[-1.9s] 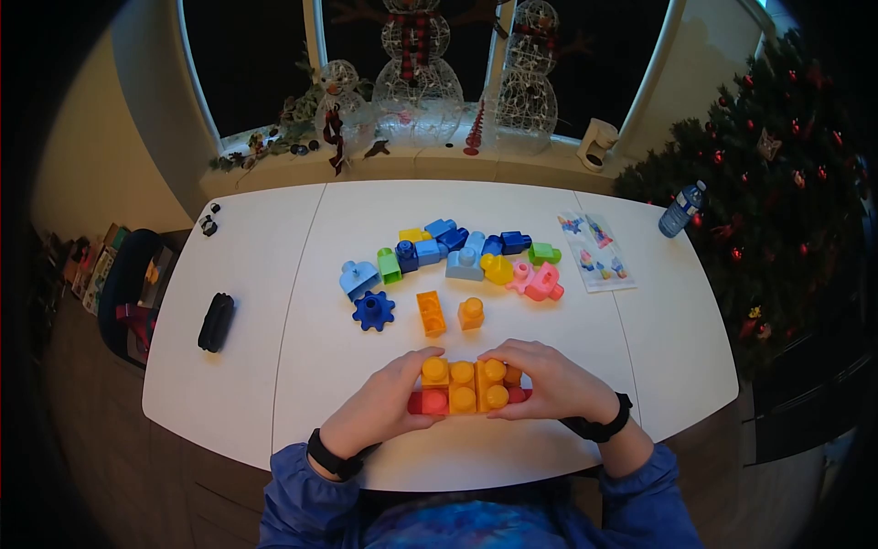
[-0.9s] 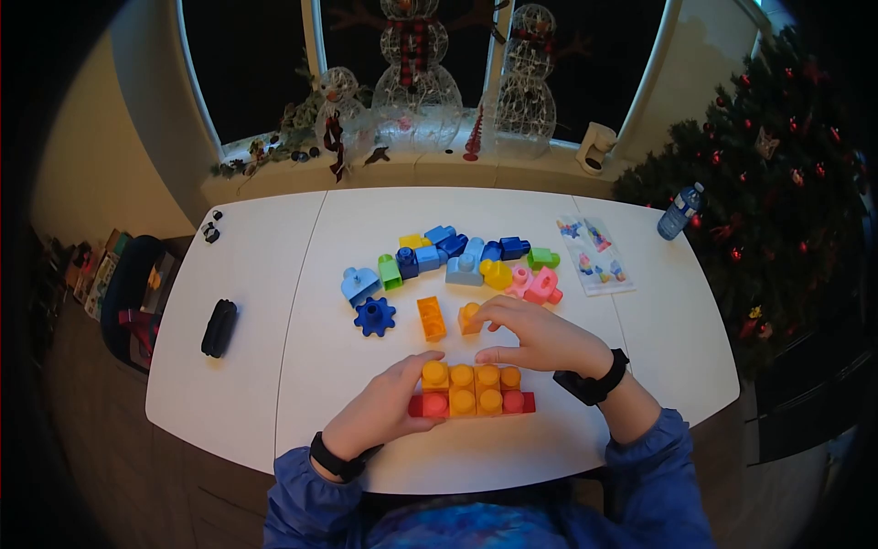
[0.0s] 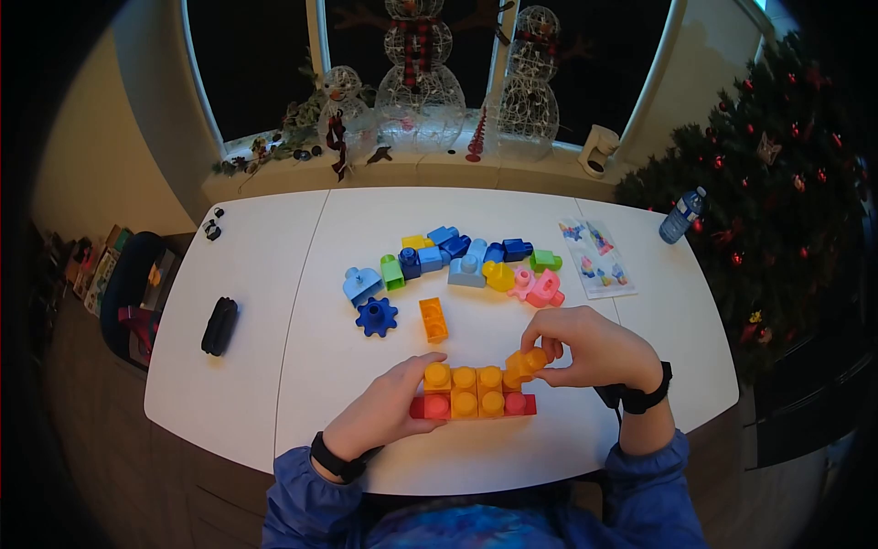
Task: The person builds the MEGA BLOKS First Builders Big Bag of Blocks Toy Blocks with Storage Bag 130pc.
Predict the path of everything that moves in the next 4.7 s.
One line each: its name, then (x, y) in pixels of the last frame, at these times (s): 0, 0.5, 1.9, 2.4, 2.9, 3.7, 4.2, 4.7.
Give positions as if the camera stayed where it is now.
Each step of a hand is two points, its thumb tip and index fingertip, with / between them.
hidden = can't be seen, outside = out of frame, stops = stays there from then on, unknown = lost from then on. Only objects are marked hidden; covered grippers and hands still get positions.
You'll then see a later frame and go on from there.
two-stud orange block: (434, 320) (434, 320) (476, 362) (482, 371) (479, 376) (479, 367) stops
left hand: (442, 424)/(442, 356) (444, 424)/(442, 357) (464, 387)/(461, 340) (466, 391)/(465, 352) (461, 391)/(461, 362) (431, 389)/(436, 356) (372, 295)/(347, 268) (364, 293)/(349, 251)
right hand: (540, 375)/(531, 353) (525, 387)/(527, 371) (505, 375)/(495, 332) (508, 385)/(504, 358) (501, 385)/(499, 366) (527, 383)/(523, 358) stops

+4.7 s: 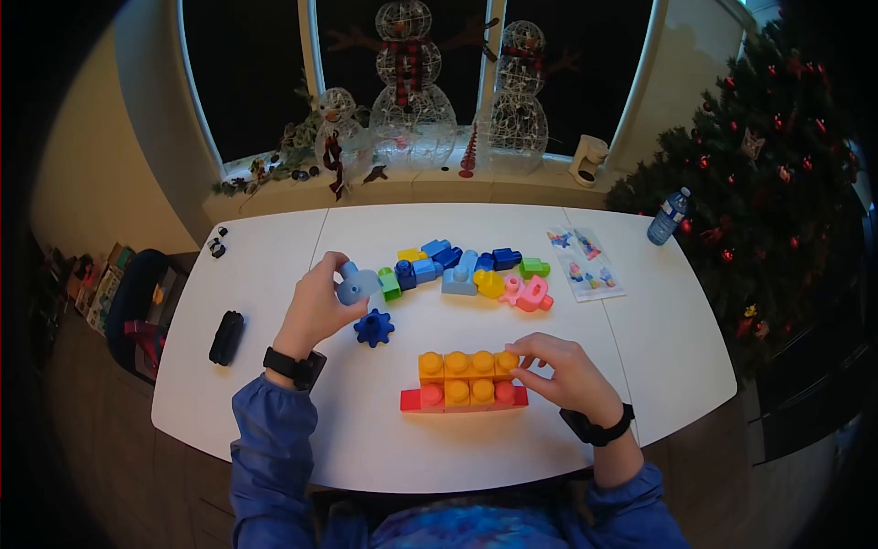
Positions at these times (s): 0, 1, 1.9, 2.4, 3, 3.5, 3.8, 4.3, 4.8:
light blue axle block: (357, 284) (445, 389) stops
pink axle block: (534, 295) (534, 295) (536, 306) (493, 387) stops
yellow block: (490, 284) (490, 284) (490, 284) (490, 284) (490, 284) (490, 284) (490, 284) (480, 269) (425, 351)
left hand: (363, 302)/(348, 263) (438, 419)/(447, 378) (435, 400)/(435, 381) (436, 402)/(437, 381) (439, 402)/(437, 377) (394, 285)/(388, 275) (468, 291)/(475, 270) (473, 273)/(479, 257) (422, 361)/(428, 330)
right hand: (515, 373)/(510, 350) (519, 365)/(514, 343) (553, 311)/(551, 286) (507, 396)/(499, 380) (499, 398)/(498, 372) stops

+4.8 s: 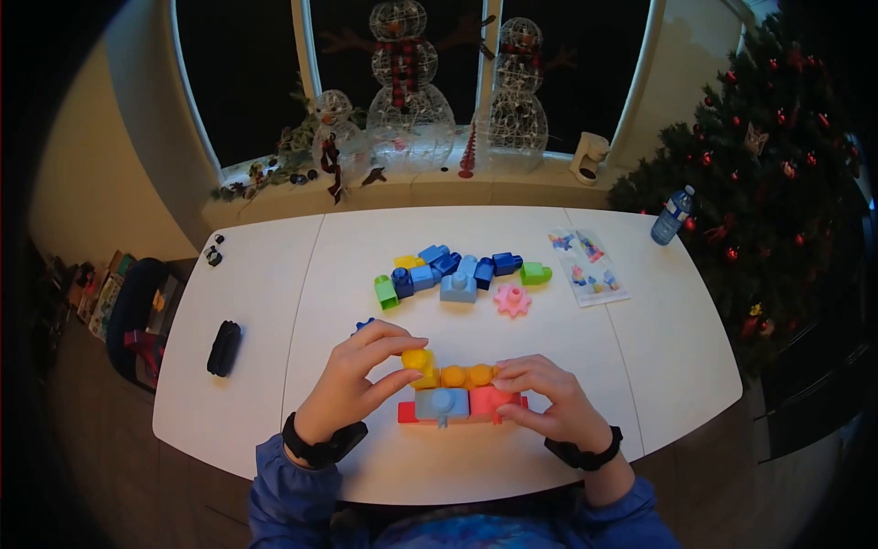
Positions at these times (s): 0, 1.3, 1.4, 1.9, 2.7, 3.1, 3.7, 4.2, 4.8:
dark blue block: hidden (403, 284) (405, 284) (454, 368) stops
dark blue block: (483, 273) (483, 273) (483, 273) (483, 273) (483, 273) (485, 272) (489, 281) (482, 369) (483, 369)
left hand: (417, 377)/(422, 345) (405, 284)/(402, 271) (406, 281)/(405, 268) (454, 375)/(469, 346) (447, 420)/(438, 346) (445, 421)/(439, 356) (446, 421)/(440, 356) (446, 421)/(440, 355) (406, 323)/(405, 286)
right hand: (499, 412)/(500, 389) (500, 412)/(499, 388) (500, 413)/(500, 389) (499, 412)/(500, 389) (498, 295)/(502, 280) (479, 282)/(484, 256) (485, 310)/(484, 264) (490, 382)/(468, 338) (495, 384)/(477, 341)

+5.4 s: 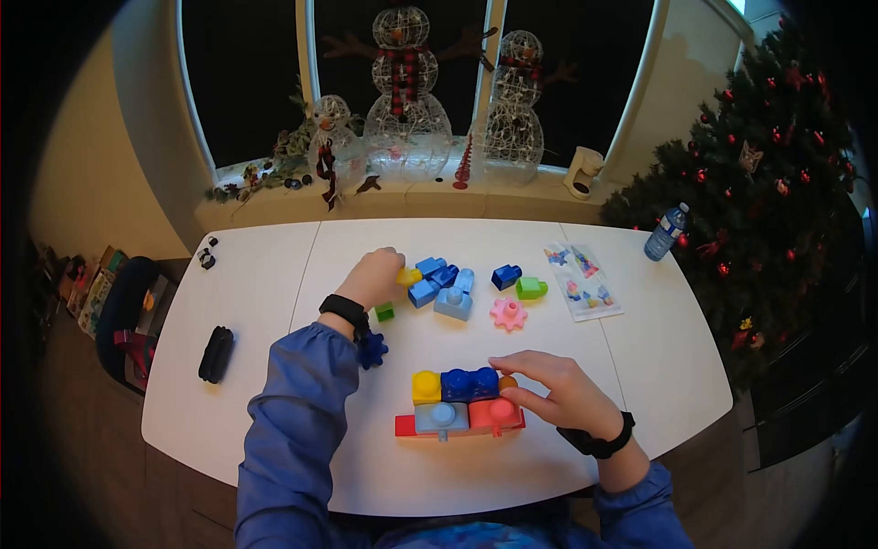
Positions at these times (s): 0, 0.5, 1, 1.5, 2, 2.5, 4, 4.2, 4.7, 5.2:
yellow block: (407, 276) (467, 315) (520, 365) (512, 382) stops
green block: (384, 310) (384, 310) (384, 310) (384, 310) (384, 310) (382, 300) (426, 380) stops
dark blue block: (506, 276) (506, 276) (506, 276) (506, 276) (506, 276) (506, 276) (506, 276) (503, 280) (498, 276) (461, 370)
left hand: (397, 285)/(400, 267) (448, 337)/(455, 295) (420, 399)/(422, 366) (427, 401)/(423, 377) (391, 301)/(366, 287) (385, 307)/(371, 293) (425, 402)/(421, 363) stops
right hand: (506, 392)/(493, 361) (483, 339)/(481, 284) (531, 375)/(525, 339) (513, 394)/(505, 363) (513, 394)/(505, 362) (512, 395)/(504, 362) (517, 294)/(506, 271) (511, 292)/(499, 270) (503, 290)/(493, 253) (474, 385)/(454, 344)

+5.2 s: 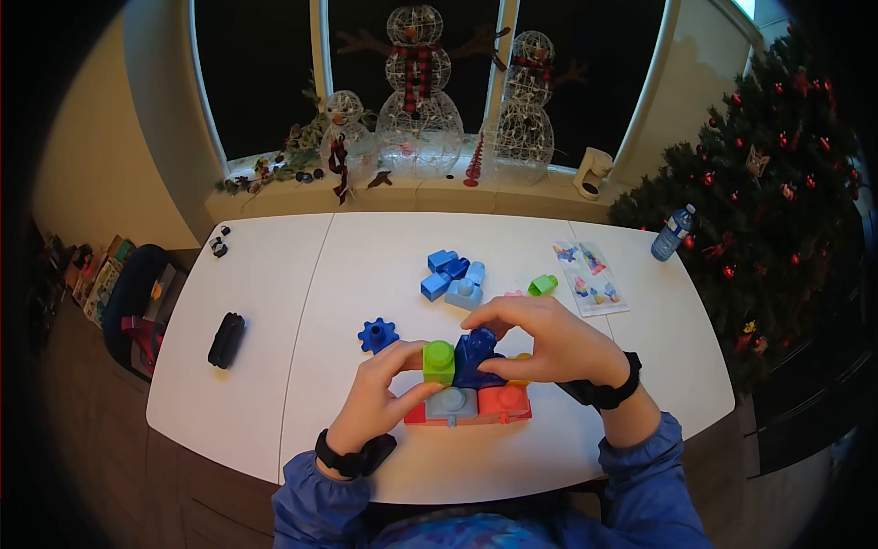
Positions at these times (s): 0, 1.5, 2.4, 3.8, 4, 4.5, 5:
dark blue block: (457, 268) (460, 254) (502, 361) stops
green block: (543, 285) (543, 285) (543, 285) (536, 353) (529, 360) stops
right hand: (485, 369)/(468, 329) (472, 258)/(467, 240) (513, 358)/(495, 324) (540, 368)/(535, 325) (527, 376)/(523, 332) stops

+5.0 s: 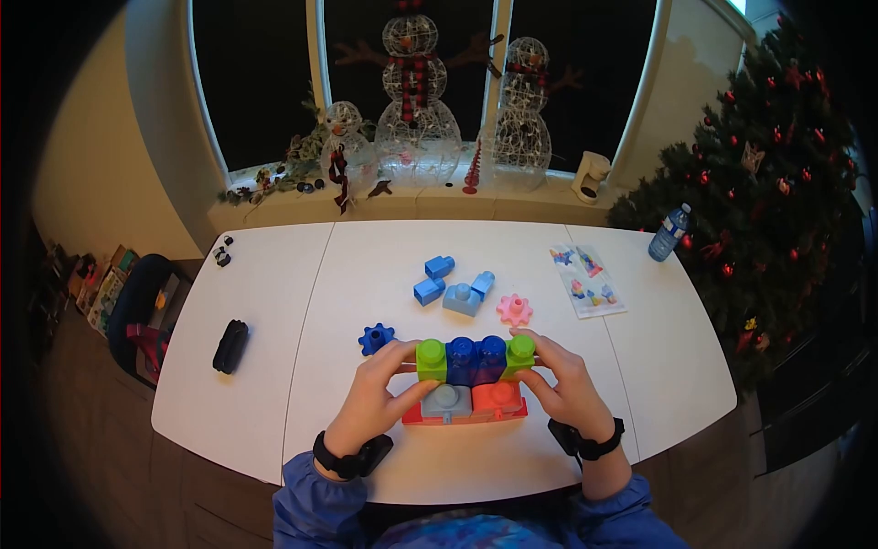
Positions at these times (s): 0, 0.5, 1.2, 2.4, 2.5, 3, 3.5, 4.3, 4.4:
medium blue block: (429, 291) (429, 291) (428, 300) (458, 339) stops
medium blue block: (439, 266) (439, 266) (439, 266) (439, 266) (439, 266) (439, 266) (438, 267) (497, 274) (507, 296)
left hand: (434, 384)/(430, 349) (428, 375)/(429, 346) (422, 308)/(419, 293) (457, 368)/(453, 321) (454, 367)/(451, 330) (453, 381)/(430, 309) (449, 413)/(428, 336) stops
right hand: (516, 372)/(514, 330) (515, 373)/(513, 331) (513, 374)/(510, 334) (513, 374)/(511, 333) (512, 375)/(512, 333) (524, 325)/(509, 290) (448, 274)/(432, 257) (505, 294)/(492, 247) (509, 317)/(498, 267)

